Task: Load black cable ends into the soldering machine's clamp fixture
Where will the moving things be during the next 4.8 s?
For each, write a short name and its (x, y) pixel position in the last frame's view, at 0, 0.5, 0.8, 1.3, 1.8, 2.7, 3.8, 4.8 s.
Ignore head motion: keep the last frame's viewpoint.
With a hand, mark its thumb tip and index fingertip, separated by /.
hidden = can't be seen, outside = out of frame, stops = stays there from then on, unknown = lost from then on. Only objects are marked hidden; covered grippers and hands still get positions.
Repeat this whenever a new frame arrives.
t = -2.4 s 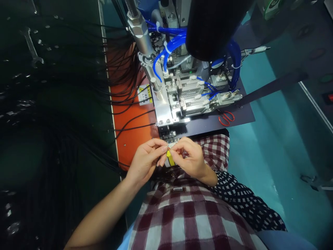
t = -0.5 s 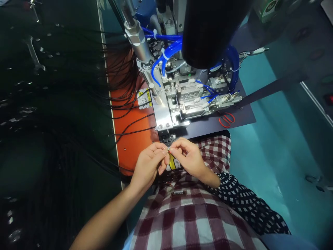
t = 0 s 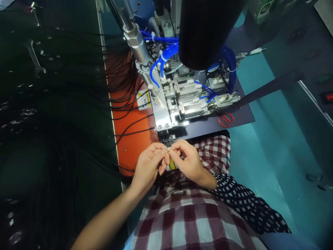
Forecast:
black cable with stripped end: (168, 149) (168, 149) (169, 150) (167, 144) (168, 137) stops
left hand: (167, 149)/(165, 151) (168, 150)/(167, 152) (170, 152)/(168, 153) (166, 146)/(167, 144) (163, 143)/(168, 139) stops
right hand: (171, 150)/(171, 153) (171, 149)/(170, 150) (171, 149)/(174, 154) (175, 139)/(178, 143) (176, 135)/(178, 138) stops

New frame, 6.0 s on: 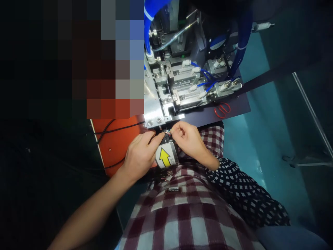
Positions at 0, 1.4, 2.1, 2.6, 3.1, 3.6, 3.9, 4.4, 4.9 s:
black cable with stripped end: (164, 133) (161, 134) (163, 134) (163, 135) (164, 135) (165, 135) (166, 135) (123, 130) (123, 130)
left hand: (156, 141)/(162, 133) (156, 140)/(163, 135) (154, 141)/(164, 134) (154, 141)/(164, 135) (154, 141)/(163, 134) (156, 143)/(163, 135) (157, 143)/(164, 133) (145, 158)/(144, 141) (135, 156)/(138, 141)

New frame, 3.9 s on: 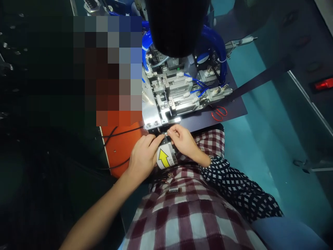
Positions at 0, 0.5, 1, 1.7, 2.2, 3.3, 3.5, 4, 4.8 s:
black cable with stripped end: (163, 135) (124, 134) stops
black cable with stripped end: hidden hidden hidden hidden hidden (162, 179) (166, 166) (168, 147) (166, 148)
left hand: (157, 144)/(163, 136) (146, 158)/(145, 143) (137, 157)/(140, 143) (126, 151)/(133, 146) unknown
right hand: (167, 131)/(170, 135) (168, 130)/(170, 135) (170, 130)/(171, 134) (186, 131)/(185, 134) (185, 139)/(184, 142) (171, 175)/(171, 177) (172, 169)/(170, 165) (177, 145)/(174, 145) (177, 148)/(171, 148)

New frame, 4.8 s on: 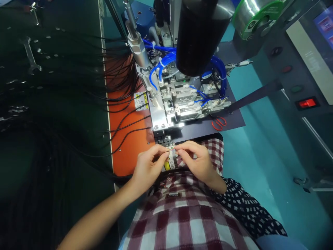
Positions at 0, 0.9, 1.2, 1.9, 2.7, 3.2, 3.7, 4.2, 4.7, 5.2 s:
left hand: (169, 153)/(169, 156) (167, 156)/(170, 155) (168, 156)/(171, 156) (167, 151)/(167, 152) (168, 155)/(168, 147) (165, 149)/(166, 153) (168, 150)/(167, 151) (165, 148)/(164, 150) stops
right hand: (180, 150)/(174, 150) (176, 151)/(178, 154) (176, 153)/(178, 155) (169, 151)/(171, 152) (171, 152)/(171, 155) (169, 152)/(170, 156) (169, 152)/(171, 156) (169, 150)/(168, 151) stops

